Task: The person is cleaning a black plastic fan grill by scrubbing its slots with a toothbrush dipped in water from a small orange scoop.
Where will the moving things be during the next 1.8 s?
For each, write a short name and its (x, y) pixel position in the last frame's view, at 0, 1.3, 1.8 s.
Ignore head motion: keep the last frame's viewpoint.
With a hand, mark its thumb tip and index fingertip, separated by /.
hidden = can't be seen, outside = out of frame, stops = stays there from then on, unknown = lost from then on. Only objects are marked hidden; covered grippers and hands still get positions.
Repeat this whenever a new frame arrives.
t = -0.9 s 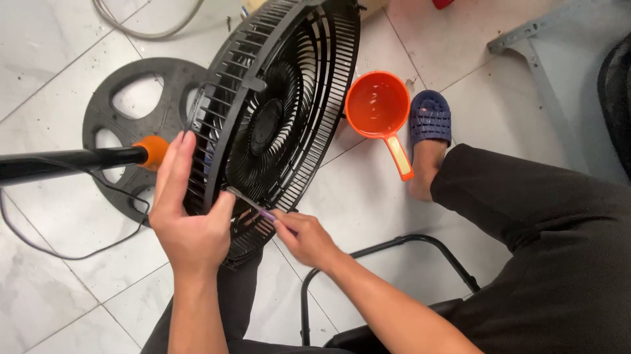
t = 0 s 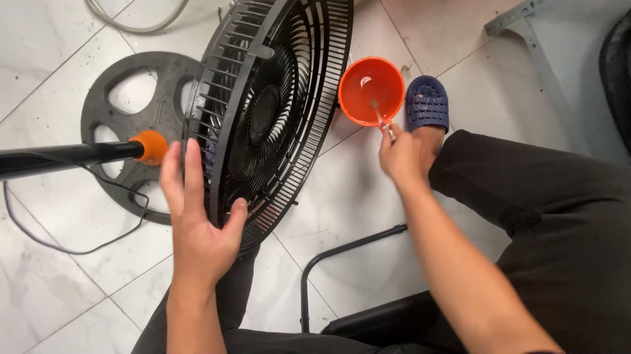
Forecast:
black plastic fan grill: (266, 113) (271, 100) (269, 99)
purple and white toothbrush: (384, 122) (391, 105) (270, 197)
left hand: (238, 201)/(194, 144) (223, 176)/(189, 148) (222, 169)/(171, 129)
right hand: (388, 133)/(386, 132) (395, 125)/(393, 119) (294, 214)/(285, 201)

